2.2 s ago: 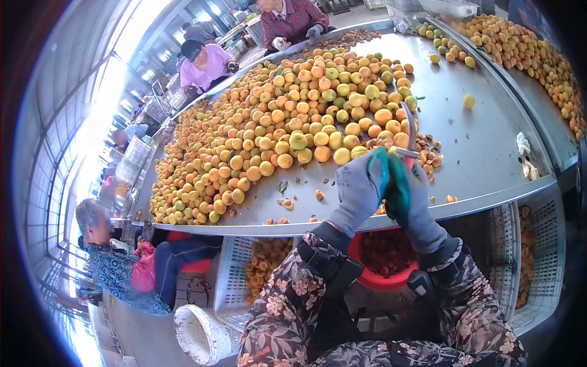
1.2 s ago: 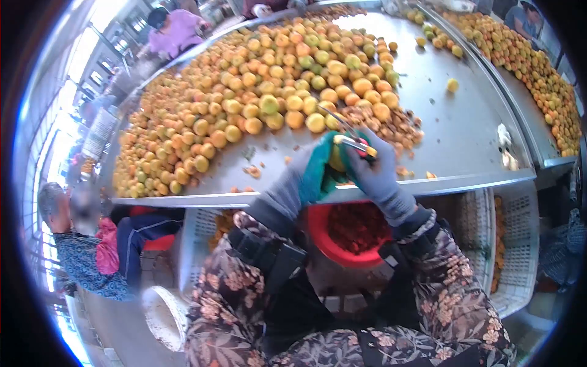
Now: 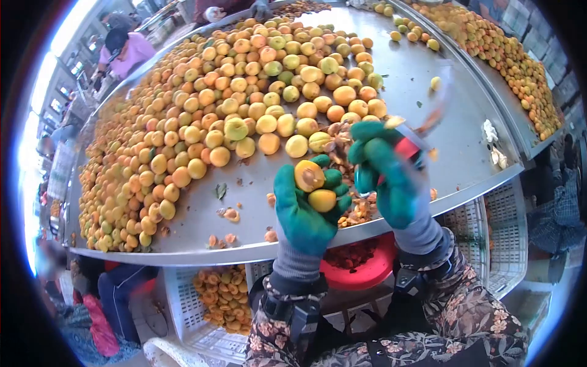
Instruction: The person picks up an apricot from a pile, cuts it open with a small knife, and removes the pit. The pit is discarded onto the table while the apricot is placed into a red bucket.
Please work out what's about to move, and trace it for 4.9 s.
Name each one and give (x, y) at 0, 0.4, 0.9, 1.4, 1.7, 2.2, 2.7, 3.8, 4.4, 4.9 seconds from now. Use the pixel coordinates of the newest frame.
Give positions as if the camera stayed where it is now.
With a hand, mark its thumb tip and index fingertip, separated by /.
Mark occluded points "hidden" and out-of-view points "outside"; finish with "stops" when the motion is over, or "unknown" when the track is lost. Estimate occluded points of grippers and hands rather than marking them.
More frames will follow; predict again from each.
small curved knife with red handle: (415, 138) (475, 143) (449, 137) (440, 135) (436, 130) (404, 127) (387, 141) (330, 186) (322, 185) (311, 182)
yellow-orange apricot: (314, 185) (364, 201) (369, 200) (360, 189) (316, 193) (189, 315) hidden hidden hidden hidden
orange apricot with brown spot: (182, 177) (182, 177) (182, 177) (182, 177) (182, 177) (182, 177) hidden (297, 186) (296, 191) (280, 187)
left hand: (298, 172)/(324, 164) (334, 173)/(376, 177) (352, 178)/(372, 178) (355, 185)/(367, 170) (298, 158)/(302, 156) (178, 259)/(154, 246) (197, 188)/(174, 169) (267, 183)/(297, 166) (276, 192)/(300, 177) (292, 189)/(278, 174)
right hand: (382, 152)/(365, 129) (438, 142)/(425, 114) (385, 158)/(405, 121) (383, 155)/(398, 124) (408, 126)/(391, 124) (390, 143)/(377, 134) (375, 160)/(363, 146) (333, 194)/(329, 161) (324, 202)/(321, 176) (328, 187)/(326, 169)

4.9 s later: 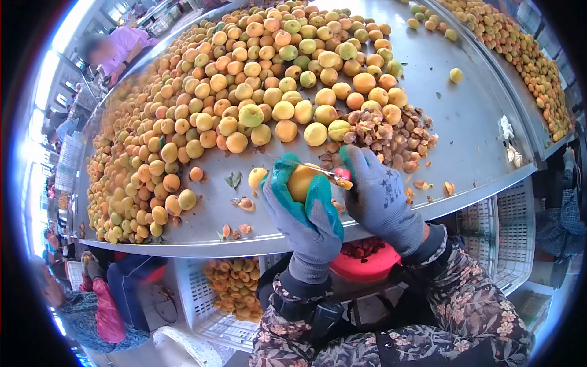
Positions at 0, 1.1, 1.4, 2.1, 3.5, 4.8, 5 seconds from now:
small curved knife with red handle: (332, 174) (375, 186) (373, 200) (363, 198) (367, 188) (405, 159) (398, 167)
orange apricot with brown spot: (304, 183) (314, 190) (309, 202) (309, 205) (327, 178) hidden hidden
left hand: (315, 184)/(299, 168) (290, 182)/(325, 166) (316, 192)/(301, 162) (290, 197)/(297, 170) (328, 187)/(323, 147) (381, 185)/(374, 164) (361, 168)/(364, 155)
right hand: (349, 180)/(348, 161) (378, 191)/(374, 164) (376, 205)/(367, 175) (373, 196)/(360, 172) (376, 194)/(374, 167) (397, 165)/(398, 159) (390, 177)/(395, 160)

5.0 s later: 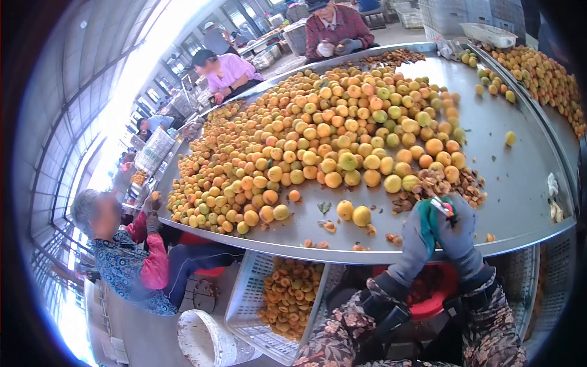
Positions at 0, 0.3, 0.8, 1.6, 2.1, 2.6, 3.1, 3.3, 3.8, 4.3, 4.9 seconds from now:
small curved knife with red handle: (442, 206) (473, 213) (503, 192) (492, 183) (488, 175) (486, 175) (437, 195) (439, 192) (448, 192) (425, 215) (422, 213)
orange apricot with brown spot: hidden (419, 209) (421, 219) (432, 238) (433, 235) (430, 227) (423, 204) (418, 213) hidden hidden hidden
pale yellow apricot: (345, 210) (345, 210) (345, 210) (345, 210) (345, 210) (345, 210) (345, 210) (345, 210) (345, 210) (358, 203) (399, 212)
left hand: (420, 211)/(425, 202) (405, 200)/(428, 202) (410, 203)/(429, 201) (436, 239)/(429, 217) (439, 238)/(426, 206) (443, 235)/(428, 202) (428, 207)/(427, 191) (419, 208)/(415, 189) (315, 240)/(299, 219) (365, 215)/(358, 190) (412, 224)/(401, 195)
right hand: (436, 213)/(441, 202) (455, 217)/(459, 202) (466, 199)/(466, 175) (448, 196)/(456, 176) (447, 188)/(458, 168) (450, 186)/(458, 165) (427, 207)/(426, 196) (430, 207)/(431, 193) (445, 202)/(448, 189) (425, 228)/(424, 212) (420, 227)/(421, 205)

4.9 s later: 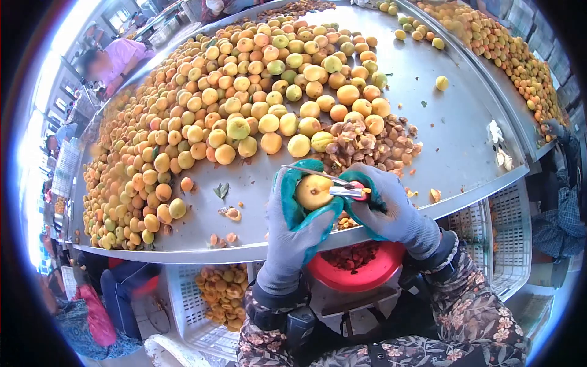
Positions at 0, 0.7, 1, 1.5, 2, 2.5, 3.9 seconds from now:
small curved knife with red handle: (347, 187) (329, 195) (320, 188) (352, 197) (350, 203) (342, 199) (401, 152)
pale yellow apricot: (313, 192) (316, 202) (303, 191) (299, 193) (299, 202) (296, 195) (344, 174)
left hand: (335, 205)/(312, 166) (335, 215)/(315, 177) (323, 198)/(293, 174) (314, 213)/(299, 166) (314, 219)/(304, 173) (304, 212)/(290, 168) (333, 194)/(320, 166)
right hand: (347, 206)/(344, 176) (338, 214)/(332, 184) (329, 201)/(336, 185) (354, 204)/(349, 183) (356, 207)/(350, 188) (353, 205)/(345, 182) (378, 165)/(359, 153)

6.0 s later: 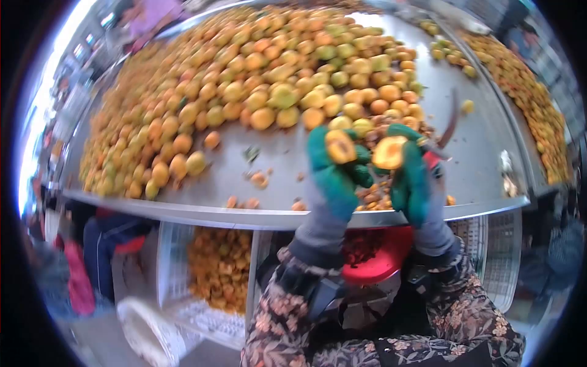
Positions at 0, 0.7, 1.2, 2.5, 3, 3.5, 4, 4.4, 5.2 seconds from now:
small curved knife with red handle: (437, 150) (499, 146) (503, 159) (494, 169) (487, 145) (477, 140) (428, 150) (402, 148) (381, 159)
pale yellow apricot: (341, 148) (387, 183) (411, 195) (413, 186) (398, 193) (404, 192) (388, 171) (375, 168) (312, 171)
left hand: (319, 140)/(344, 134) (403, 195)/(387, 146) (421, 202)/(418, 169) (408, 171)/(414, 163) (413, 201)/(397, 167) (417, 200)/(406, 161) (398, 167)/(390, 131) (363, 152)/(356, 128) (308, 172)/(296, 136)
right hand: (397, 168)/(400, 141) (475, 144)/(461, 116) (447, 159)/(481, 137) (444, 167)/(467, 141) (450, 149)/(458, 130) (460, 137)/(446, 125) (418, 158)/(417, 139) (388, 158)/(385, 143) (376, 171)/(368, 160)

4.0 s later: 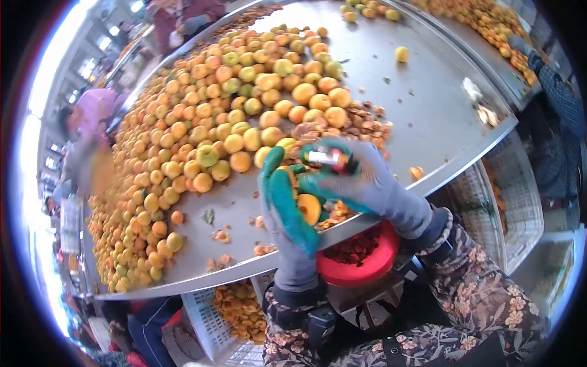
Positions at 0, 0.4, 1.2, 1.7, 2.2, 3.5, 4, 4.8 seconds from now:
small curved knife with red handle: (330, 159) (322, 155) (298, 183) (298, 190) (297, 207) (281, 202) (318, 203) (318, 206)
pale yellow apricot: (301, 199) (288, 200) (237, 228) hidden hidden hidden hidden hidden
orange apricot: (165, 249) (165, 249) (165, 249) (165, 249) (172, 249) (262, 212) (247, 220) (248, 224)
left hand: (312, 188)/(285, 156) (267, 193)/(257, 169) (234, 229)/(211, 203) (170, 268)/(146, 254) (190, 255)/(153, 231) (281, 213)/(242, 199) (273, 231)/(239, 194) (268, 232)/(238, 206)
right hand: (316, 178)/(314, 151) (313, 173)/(306, 157) (297, 198)/(291, 187) (297, 204)/(292, 182) (289, 224)/(270, 197) (301, 199)/(297, 181) (322, 208)/(313, 189) (336, 212)/(317, 188)

